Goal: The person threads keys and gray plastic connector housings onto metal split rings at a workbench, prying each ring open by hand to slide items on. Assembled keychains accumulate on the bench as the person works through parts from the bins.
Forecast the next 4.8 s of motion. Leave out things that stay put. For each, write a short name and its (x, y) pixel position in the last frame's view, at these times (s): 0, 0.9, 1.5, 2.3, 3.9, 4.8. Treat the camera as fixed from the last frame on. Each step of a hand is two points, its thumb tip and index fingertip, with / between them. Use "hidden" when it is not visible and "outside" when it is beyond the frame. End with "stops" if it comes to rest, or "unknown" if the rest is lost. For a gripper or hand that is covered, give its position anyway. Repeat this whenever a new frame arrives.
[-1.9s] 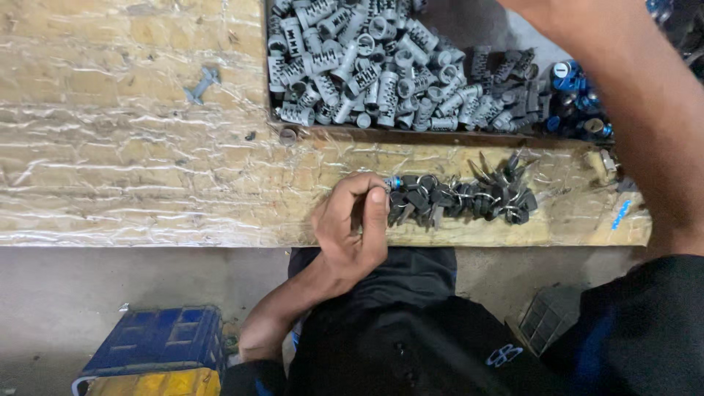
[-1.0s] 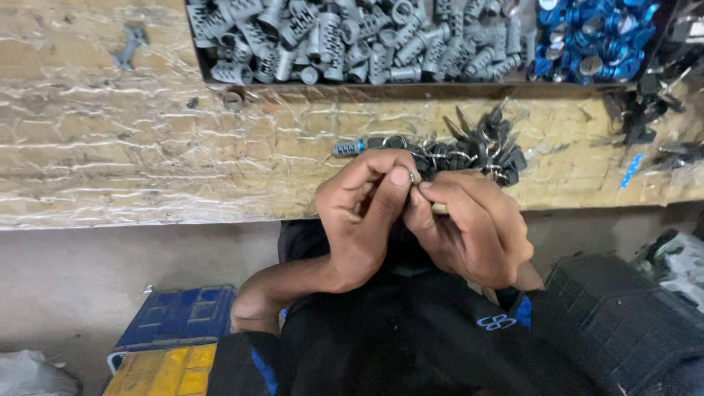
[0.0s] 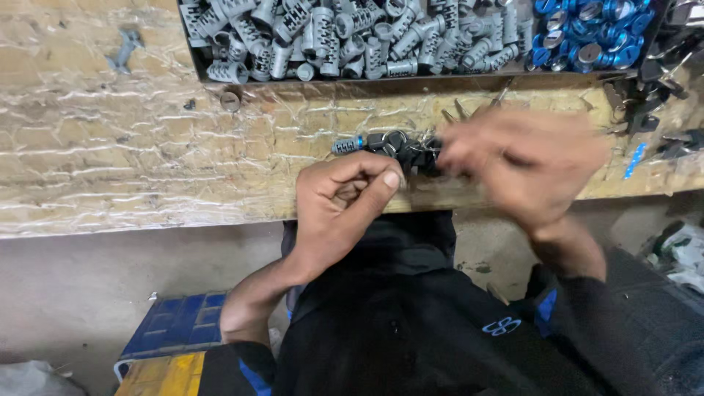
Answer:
gray slotted lock cylinder: hidden (443, 174) (427, 166) (411, 178) (337, 160) (402, 226)
tiny metal spring clip: (400, 181) (427, 175) (424, 156) hidden hidden hidden
left hand: (391, 175)/(397, 174) (412, 165)/(421, 180) (419, 160)/(411, 165) (403, 177)/(396, 176) (334, 161)/(331, 146) (411, 229)/(420, 220)
right hand: (458, 122)/(444, 131) (441, 171)/(449, 148) (429, 169)/(443, 149) (418, 184)/(427, 168) unknown

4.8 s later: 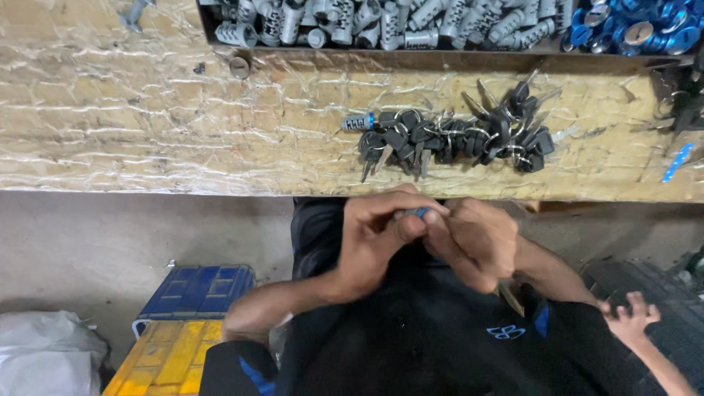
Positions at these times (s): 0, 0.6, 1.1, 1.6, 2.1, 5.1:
gray slotted lock cylinder: (416, 213) (358, 152) (378, 156) (394, 112) stops
bunch of black-headed keys on rings: (456, 140) (418, 140) (471, 127) (438, 145) (462, 133) (474, 111)
left hand: (424, 217)/(434, 208) (379, 157)/(379, 138) (382, 161)/(387, 143) (370, 137)/(332, 100) (351, 174)/(346, 138) (350, 136)/(355, 139)
right hand: (415, 220)/(424, 212) (407, 155)/(419, 136) (403, 145)/(428, 144) (432, 133)/(436, 101) (528, 139)/(537, 102) outside

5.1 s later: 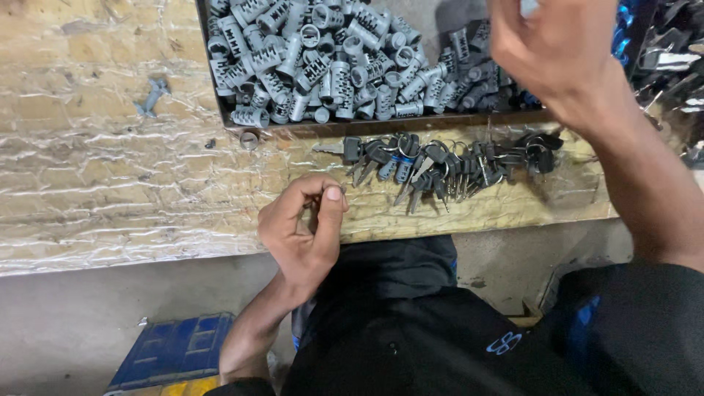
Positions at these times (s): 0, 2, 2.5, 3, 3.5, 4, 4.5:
tiny metal spring clip: (342, 189) (375, 168) (354, 147) (344, 162) (410, 194) (421, 203) (409, 201)
left hand: (338, 185)/(343, 187) (368, 172)/(366, 168) (347, 150)/(348, 151) (342, 163)/(344, 162) (395, 191)/(406, 188) (403, 197)/(414, 194) (398, 198)/(403, 191)

